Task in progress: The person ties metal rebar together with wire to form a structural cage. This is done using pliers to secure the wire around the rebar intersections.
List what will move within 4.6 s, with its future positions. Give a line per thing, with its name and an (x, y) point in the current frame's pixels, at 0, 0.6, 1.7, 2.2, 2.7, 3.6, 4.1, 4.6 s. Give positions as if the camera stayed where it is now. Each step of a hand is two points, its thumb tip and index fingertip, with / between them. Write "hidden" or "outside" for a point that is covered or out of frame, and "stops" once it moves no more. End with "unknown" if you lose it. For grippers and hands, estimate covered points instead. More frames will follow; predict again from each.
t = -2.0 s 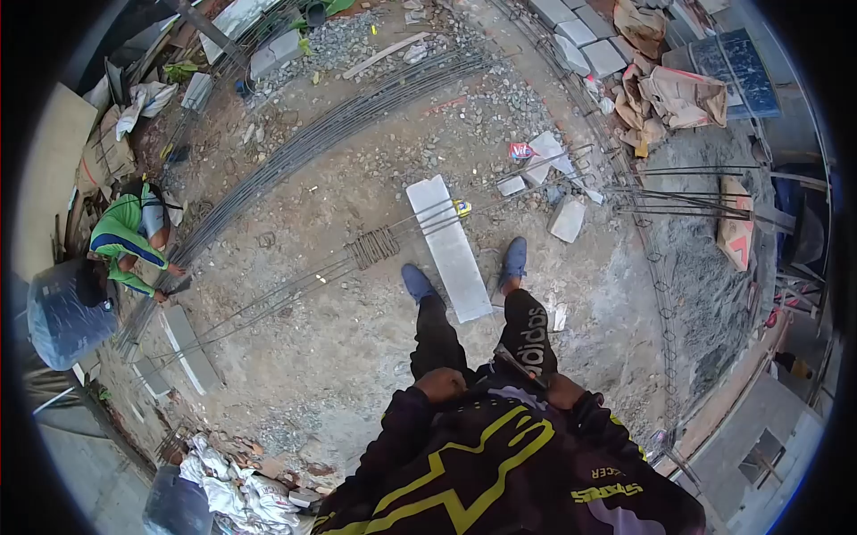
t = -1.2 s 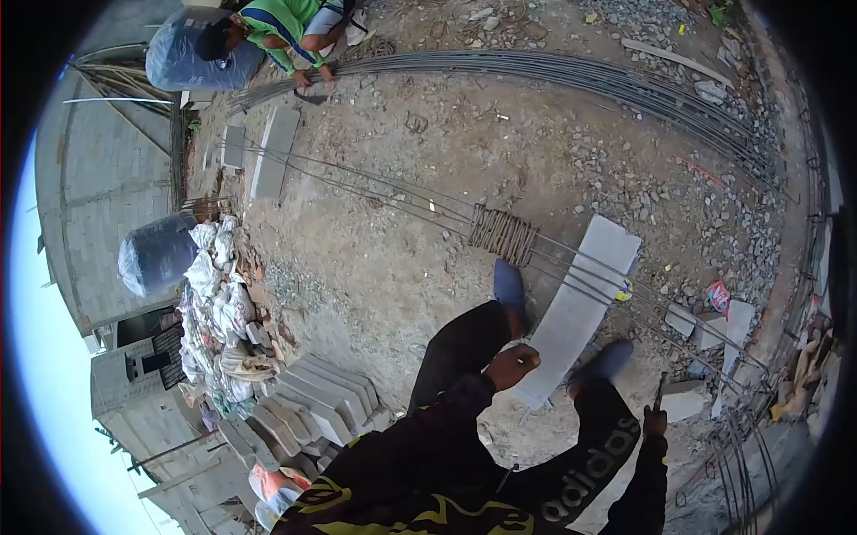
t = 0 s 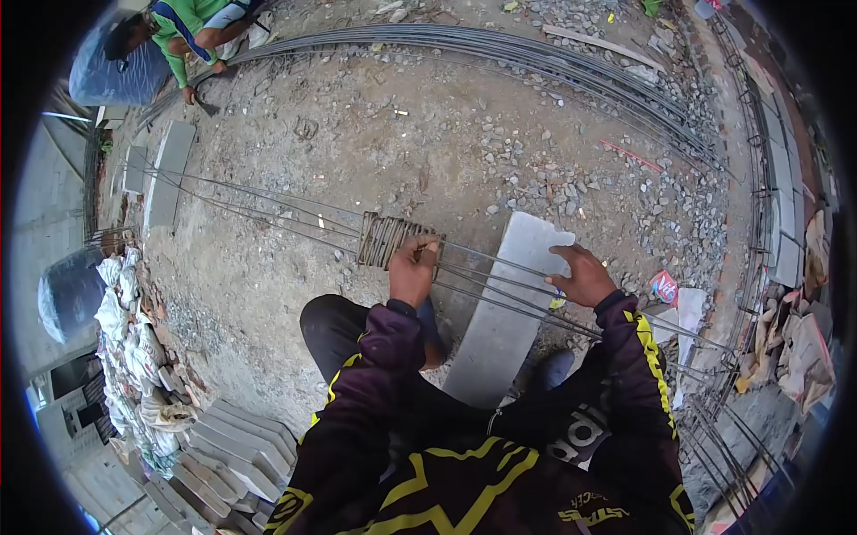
single rectangular steel stirrup: hidden hidden hidden hidden hidden (482, 278) (486, 276) (580, 313)
left hand: (434, 246)/(433, 239) (375, 273)/(386, 283) (413, 273)/(437, 268) (441, 262)/(451, 261) (440, 261)/(455, 256) (437, 259)/(448, 242) stops
right hand: (550, 280)/(556, 251) (419, 292)/(415, 229) (445, 299)/(454, 230) (441, 289)/(446, 235) (445, 256)/(466, 235) (489, 269)/(493, 267) (498, 278)/(504, 275) (585, 294)/(586, 292)

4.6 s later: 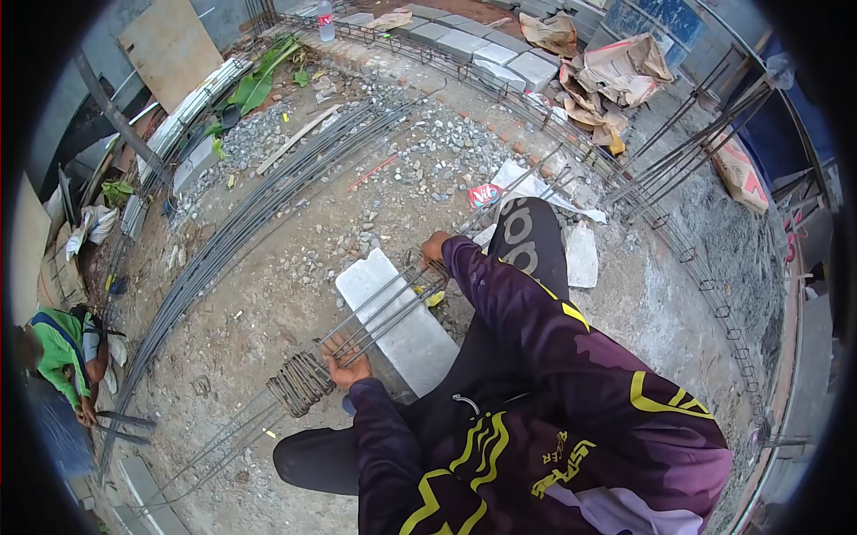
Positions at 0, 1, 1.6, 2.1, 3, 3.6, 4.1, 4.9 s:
single rectangular steel stirrup: (431, 272) (474, 251) stops
left hand: (324, 354)/(322, 341) (388, 351)/(375, 316) (210, 522)/(192, 505) (186, 455)/(187, 448) (181, 439)/(188, 449) (113, 466)/(123, 493) (87, 435)/(96, 471) unknown
right hand: (424, 262)/(427, 261) (587, 232)/(585, 225) (514, 218)/(513, 199) (482, 239)/(478, 229) (491, 241)/(495, 223) (503, 217)/(504, 198) (498, 219)/(500, 202) (402, 249)/(396, 201)

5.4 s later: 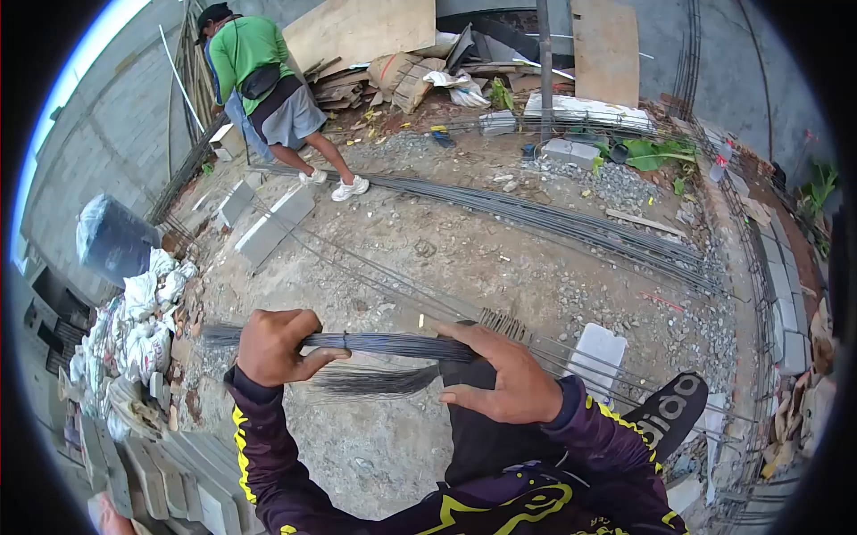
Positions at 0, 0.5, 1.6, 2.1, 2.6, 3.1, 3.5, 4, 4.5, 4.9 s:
bent bundle of tie wire: (402, 346) (498, 370) (495, 384) (505, 393) (506, 394) (507, 397) (510, 395) (515, 389) (504, 384) (423, 380)
thin strands of tie wire: hidden hidden hidden hidden hidden hidden hidden (520, 411) (592, 428) (710, 474)
left hand: (342, 355)/(305, 340) (470, 363)/(461, 375) (509, 386)/(507, 391) (524, 386)/(523, 393) (518, 387)/(521, 395) (521, 384)/(527, 389) (523, 385)/(528, 387) (524, 388)/(513, 400) (511, 373)/(512, 380) (422, 362)/(426, 363)
right hand: (449, 394)/(442, 326) (511, 381)/(502, 385) (522, 397)/(527, 397) (529, 399)/(529, 402) (531, 398)/(526, 400) (527, 396)/(525, 398) (530, 399)/(528, 402) (536, 392)/(529, 403) (718, 400)/(710, 414) unknown

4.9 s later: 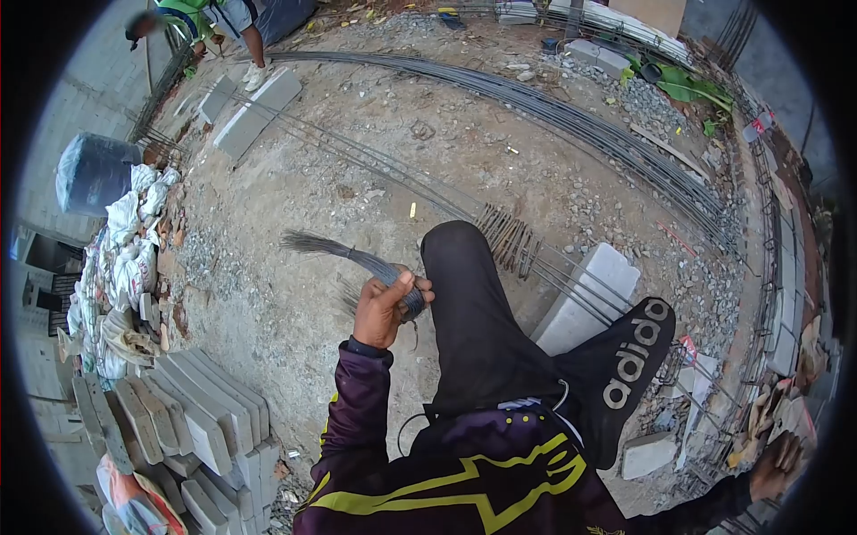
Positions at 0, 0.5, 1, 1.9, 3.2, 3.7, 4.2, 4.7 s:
bent bundle of tie wire: (408, 290) (403, 307) stops
thin strands of tie wire: (696, 461) (688, 377) (623, 356) (708, 369) (687, 389) (639, 394) (601, 395) (557, 330)
left hand: (406, 274)/(411, 275) (431, 273)/(421, 254) (588, 227)/(603, 224) (689, 373)/(701, 375) (703, 296)/(714, 293) unknown

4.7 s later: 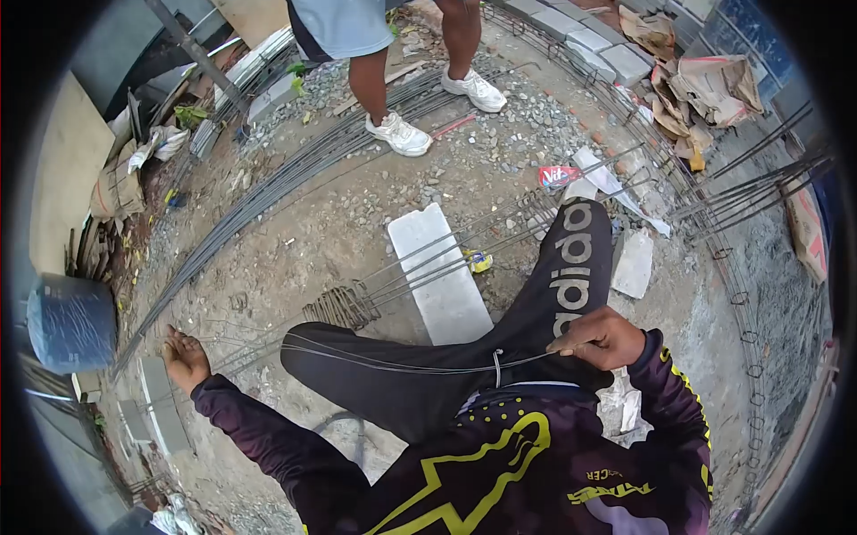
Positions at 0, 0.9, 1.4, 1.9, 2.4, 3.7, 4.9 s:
thin strands of tie wire: (382, 365) (372, 391) (374, 395) (384, 408) (347, 434) (314, 406) (382, 459)
left hand: (164, 344)/(166, 328) (268, 405)/(281, 386) (295, 408)/(283, 389) (311, 415)/(344, 394) (261, 443)/(293, 432) (190, 462)/(187, 432) (137, 432)/(142, 415)
right hand: (578, 347)/(558, 349) (488, 354)/(472, 351) (483, 354)/(465, 352) (446, 386)/(436, 387) (439, 406)/(445, 414) (499, 315)/(494, 314) (595, 420)/(584, 425)

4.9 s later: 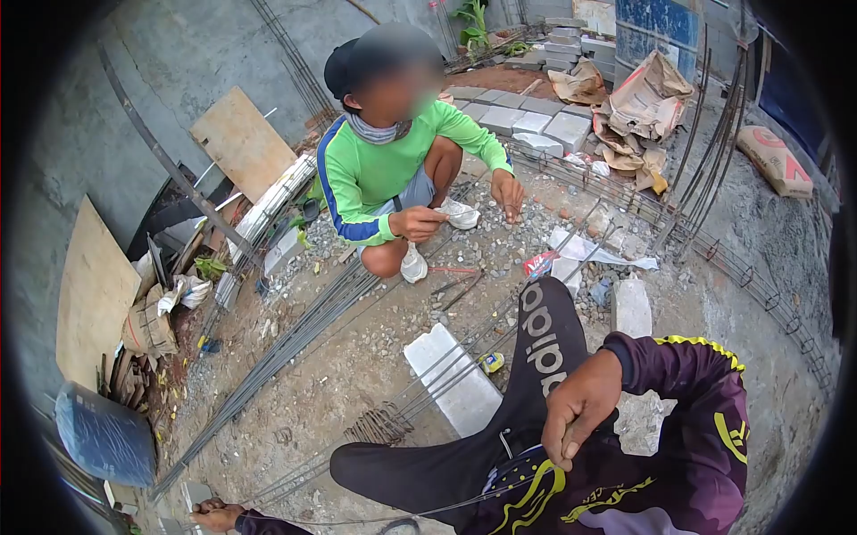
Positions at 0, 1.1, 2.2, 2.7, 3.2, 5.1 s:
thin strands of tie wire: (408, 516) (440, 459) (459, 420) (462, 411) (455, 395) (452, 458)
left hand: (189, 515)/(195, 503) (237, 475)/(240, 468) (299, 462)/(302, 468) (296, 463)/(308, 463) (313, 438)/(319, 438) (238, 482)/(237, 473)
right hand: (559, 437)/(557, 446) (576, 353)/(570, 351) (603, 322)/(595, 321) (603, 319)/(596, 317) (602, 317)/(595, 317) (615, 367)/(603, 371)

